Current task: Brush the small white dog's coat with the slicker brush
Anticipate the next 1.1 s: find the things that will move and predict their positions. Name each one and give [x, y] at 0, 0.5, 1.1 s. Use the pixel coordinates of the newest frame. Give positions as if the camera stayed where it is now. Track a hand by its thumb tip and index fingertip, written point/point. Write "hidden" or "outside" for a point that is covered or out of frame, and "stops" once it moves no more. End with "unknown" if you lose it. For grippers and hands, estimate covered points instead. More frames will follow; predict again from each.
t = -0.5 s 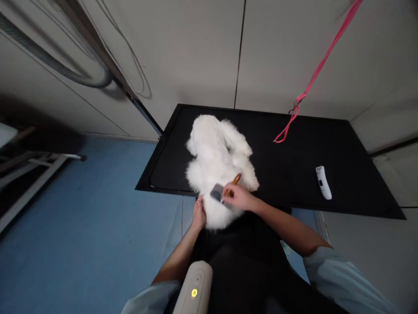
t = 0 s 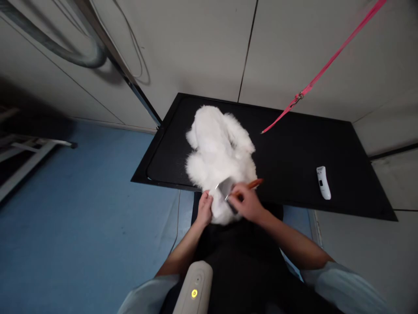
slicker brush with wooden handle: [239, 188] [268, 177] [242, 175]
small fluffy white dog: [217, 159] [227, 153] [227, 155]
left hand: [213, 194]/[213, 193] [231, 190]/[228, 189] [234, 197]/[228, 190]
right hand: [237, 187]/[239, 186] [251, 187]/[251, 186] [248, 173]/[246, 172]

